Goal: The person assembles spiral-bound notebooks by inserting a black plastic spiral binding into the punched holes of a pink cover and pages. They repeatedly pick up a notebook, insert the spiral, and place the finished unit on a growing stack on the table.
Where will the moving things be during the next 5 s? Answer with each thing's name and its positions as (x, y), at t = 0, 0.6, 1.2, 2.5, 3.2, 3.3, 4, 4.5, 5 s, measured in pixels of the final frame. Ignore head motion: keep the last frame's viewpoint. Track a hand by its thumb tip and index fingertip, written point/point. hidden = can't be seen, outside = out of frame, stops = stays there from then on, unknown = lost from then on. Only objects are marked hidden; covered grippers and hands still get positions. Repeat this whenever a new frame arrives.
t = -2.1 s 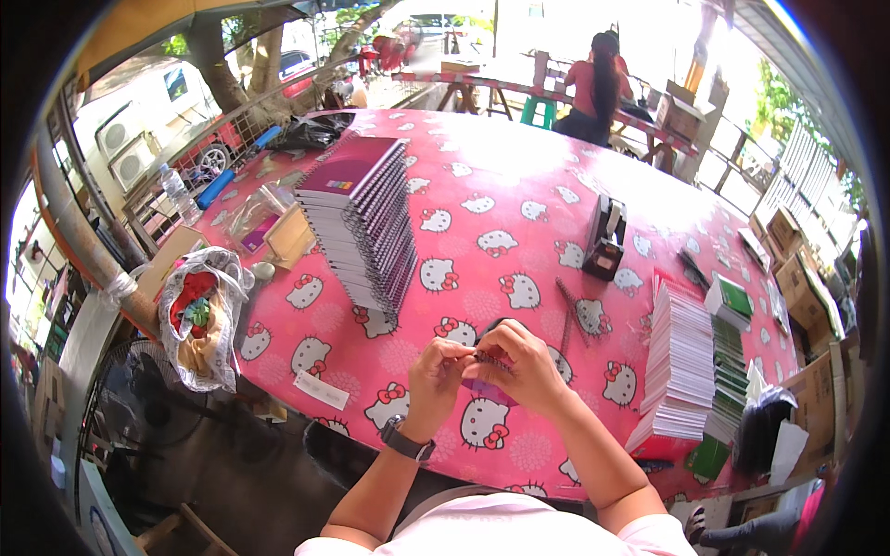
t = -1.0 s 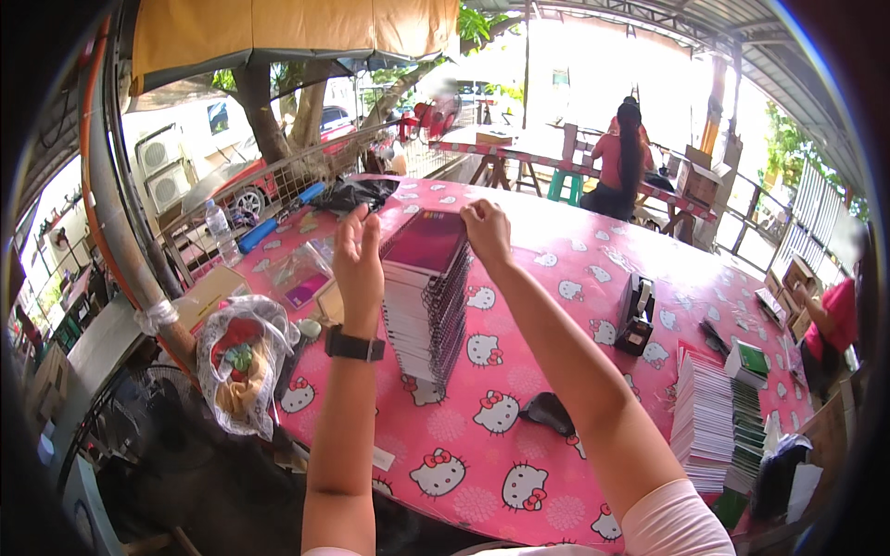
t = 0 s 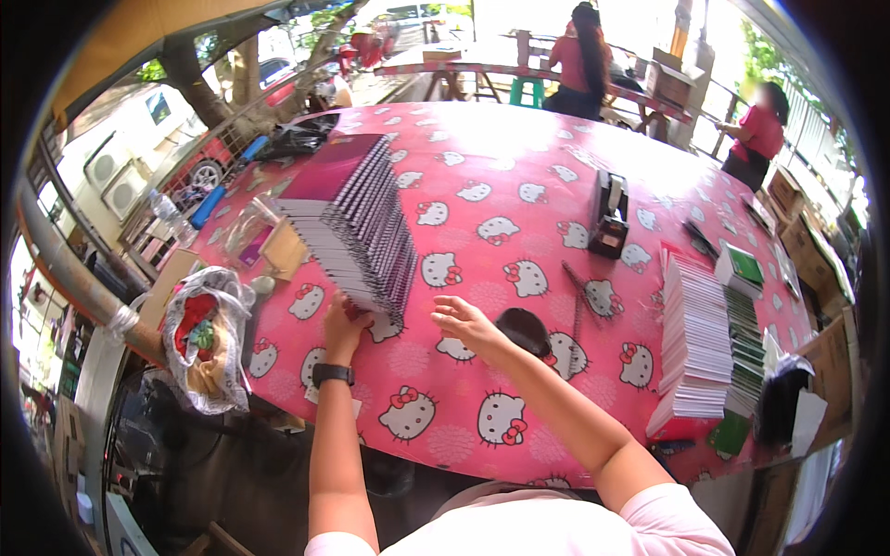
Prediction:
purple spiral notebook: (334, 168) (326, 156) (302, 146) (315, 137) stops
stack of purple spiral notebooks: (359, 239) (351, 217) (334, 200) (341, 195) stops
pink notebook: hidden hidden hidden (665, 419) (667, 404) (665, 405) (668, 403) (641, 401) (572, 417)
left hand: (372, 318)/(348, 292) (359, 287)/(346, 274) (330, 274)/(312, 255) (650, 427)/(649, 371) (651, 402)/(646, 353) (655, 399)/(645, 355) (654, 386)/(661, 374) (607, 384)/(614, 375) (556, 422)/(552, 397)
right hand: (435, 313)/(434, 300) (390, 265)/(396, 255) (357, 271)/(373, 251) (665, 432)/(695, 417) (670, 418)/(687, 408) (671, 418)/(687, 410) (638, 445)/(648, 438) (642, 414)/(659, 398) (583, 424)/(589, 417)

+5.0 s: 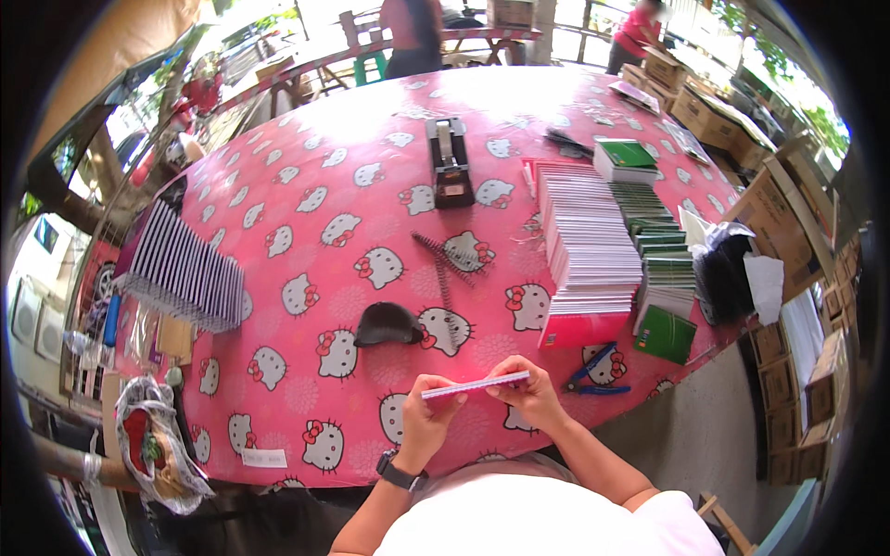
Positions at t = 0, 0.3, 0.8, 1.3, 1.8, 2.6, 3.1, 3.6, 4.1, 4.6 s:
pink notebook: (474, 388) (426, 383) (401, 375) (398, 376) (399, 377) (393, 383) (392, 387) (395, 384) (398, 391) (386, 395)
black rubber pad: (387, 325) (387, 325) (387, 325) (387, 325) (387, 325) (387, 325) (387, 325) (383, 327) (428, 339) (434, 349)
black spiral coil: (446, 295) (446, 295) (452, 293) (473, 356) (466, 367) (462, 375) (457, 384) (482, 395) (478, 393) (470, 407)
left hand: (460, 400)/(443, 378) (420, 387)/(421, 371) (410, 376)/(413, 361) (416, 378)/(413, 368) (417, 378)/(414, 370) (410, 383)/(413, 368) (429, 388)/(420, 373) (438, 388)/(432, 374) (439, 395)/(427, 385) (415, 407)/(408, 396)
right hand: (489, 391)/(492, 382) (448, 381)/(448, 372) (442, 290)/(432, 272) (463, 363)/(451, 356) (465, 362)/(447, 359) (445, 373)/(427, 352) (442, 380)/(421, 352) (421, 344)/(400, 343) (452, 374)/(431, 349) (435, 385)/(422, 350)

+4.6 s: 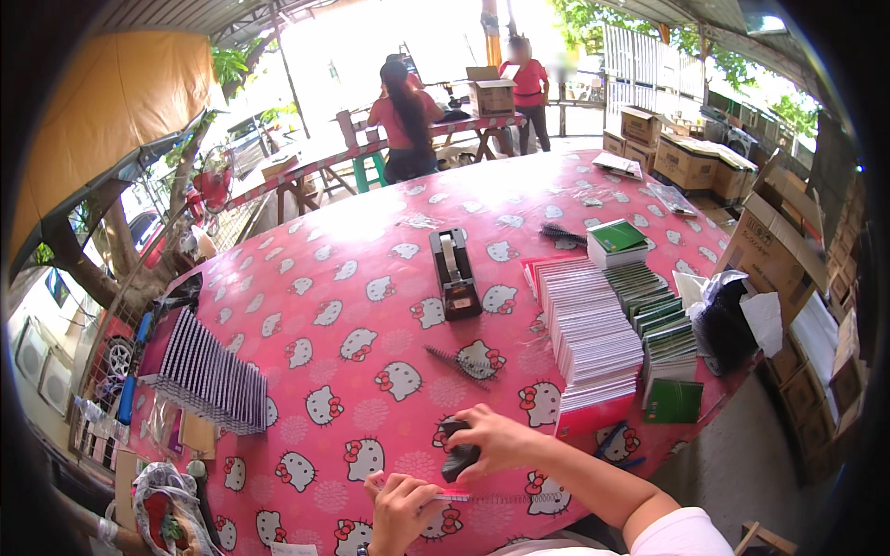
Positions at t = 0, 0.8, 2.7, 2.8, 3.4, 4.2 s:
pink notebook: (417, 493) (417, 491) (415, 473) (416, 475) (396, 476) (341, 433)
black rubber pad: (460, 450) (465, 468) hidden hidden hidden (470, 439)
black spiral coil: (498, 499) (486, 484) (408, 453) (406, 453) (380, 454) (330, 413)
left hand: (446, 503)/(438, 493) (429, 487)/(379, 452) (407, 450)/(405, 440) (408, 448)/(405, 439) (396, 452)/(390, 441) (312, 434)/(299, 425)
right hand: (463, 482)/(449, 452) (468, 483)/(454, 468) (422, 453)/(421, 436) (422, 451)/(423, 433) (399, 456)/(399, 436) (427, 433)/(426, 397)

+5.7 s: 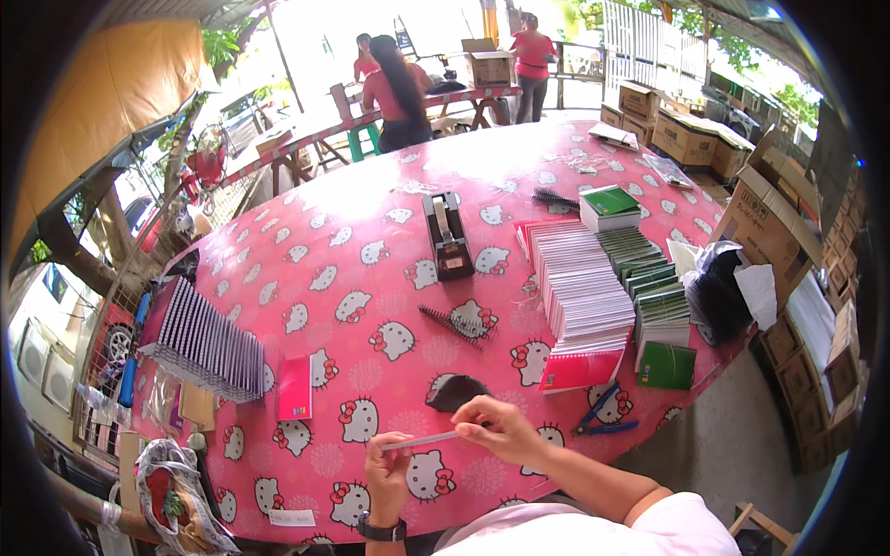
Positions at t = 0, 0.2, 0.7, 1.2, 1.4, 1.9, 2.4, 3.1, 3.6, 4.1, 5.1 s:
black spiral coil: (448, 324) (448, 324) (439, 323) (450, 320) (465, 319) (460, 324) (457, 352) (486, 421) (486, 425) (492, 429) (491, 456)
black spiral coil: hidden hidden hidden hidden (498, 306) (497, 323) (473, 355) stops
left hand: (414, 451)/(405, 438) (414, 449)/(405, 432) (431, 451)/(442, 437) (440, 438)/(446, 422) (441, 433)/(447, 420) (441, 433)/(446, 419) (433, 441)/(441, 426) (430, 443)/(438, 429) (433, 444)/(439, 429) (462, 445)/(456, 437) (466, 457)/(456, 452)
right hand: (457, 432)/(457, 423) (445, 431)/(446, 422) (436, 333)/(445, 323) (463, 333)/(455, 310) (457, 332)/(462, 314) (452, 344)/(459, 319) (451, 353)/(447, 348) (472, 429)/(464, 421) (479, 433)/(460, 416) (465, 426)/(449, 406) (470, 415)/(451, 392)

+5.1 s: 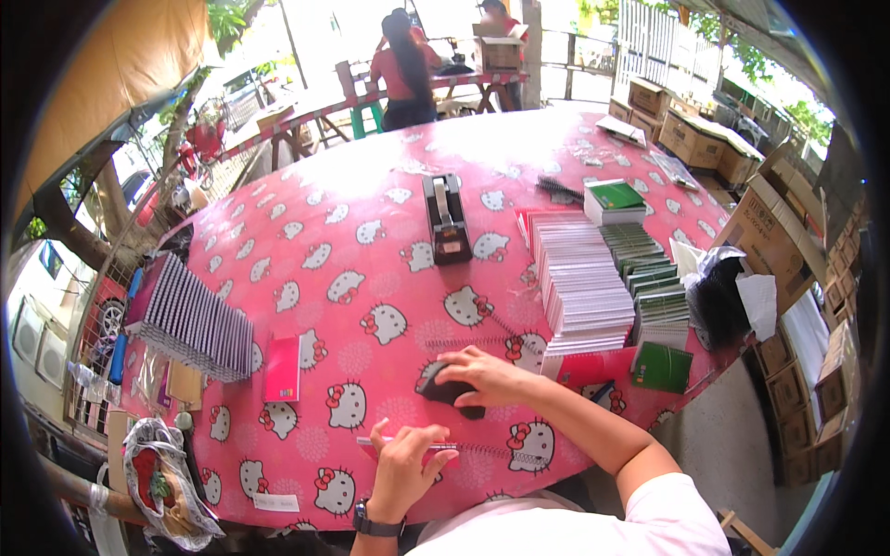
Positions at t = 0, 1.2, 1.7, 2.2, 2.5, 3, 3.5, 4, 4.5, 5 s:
pink notebook: (407, 446) (402, 453) (401, 444) (411, 431) (412, 430) (413, 431) (414, 434) (421, 435) stops
black rubber pad: (452, 389) (461, 447) (456, 409) (472, 383) stops
black spiral coil: (480, 450) (468, 455) (468, 444) (473, 425) (472, 425) (471, 423) (470, 427) (480, 425) (477, 423) (493, 437)
left hand: (454, 450)/(444, 443) (427, 460)/(424, 451) (431, 450)/(424, 440) (430, 438)/(425, 426) (431, 434)/(425, 424) (433, 435)/(426, 427) (438, 439)/(431, 429) (444, 435)/(436, 430) (451, 434)/(441, 425) (444, 443)/(429, 433)
right hand: (460, 405)/(442, 381) (473, 450)/(445, 440) (459, 428)/(449, 397) (470, 427)/(474, 420) (470, 431)/(477, 426) (472, 426)/(471, 417) (466, 431)/(466, 424) (470, 432)/(469, 419) (466, 433)/(465, 418) (473, 419)/(467, 385)

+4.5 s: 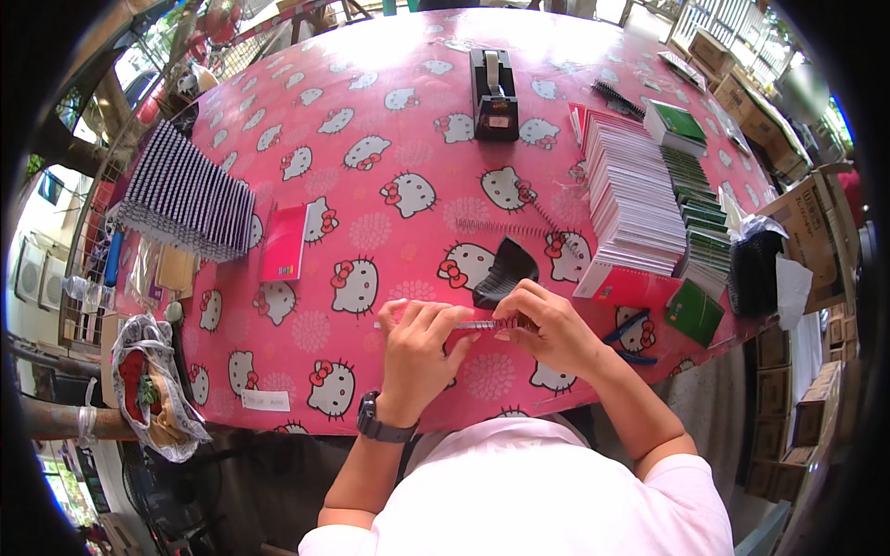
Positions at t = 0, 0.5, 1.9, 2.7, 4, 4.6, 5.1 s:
pink notebook: (441, 328) (440, 336) (431, 327) (435, 328) (460, 321) (452, 323) (450, 325)
black rubber pad: (506, 272) (501, 280) (465, 308) (473, 277) (467, 254) stops
black spiral coil: (510, 324) (523, 343) (493, 333) (476, 329) (463, 306) (461, 309) (456, 315)
left hand: (476, 332)/(467, 320) (466, 342)/(451, 327) (432, 330)/(414, 317) (433, 329)/(419, 317) (435, 315)/(428, 299) (438, 319)/(431, 306) (439, 322)/(432, 312)
right hand: (496, 334)/(497, 315) (500, 318)/(498, 276) (483, 309)/(470, 300) (490, 289)/(480, 278) (446, 316)/(442, 276) (436, 324)/(442, 300) (431, 334)/(450, 306)

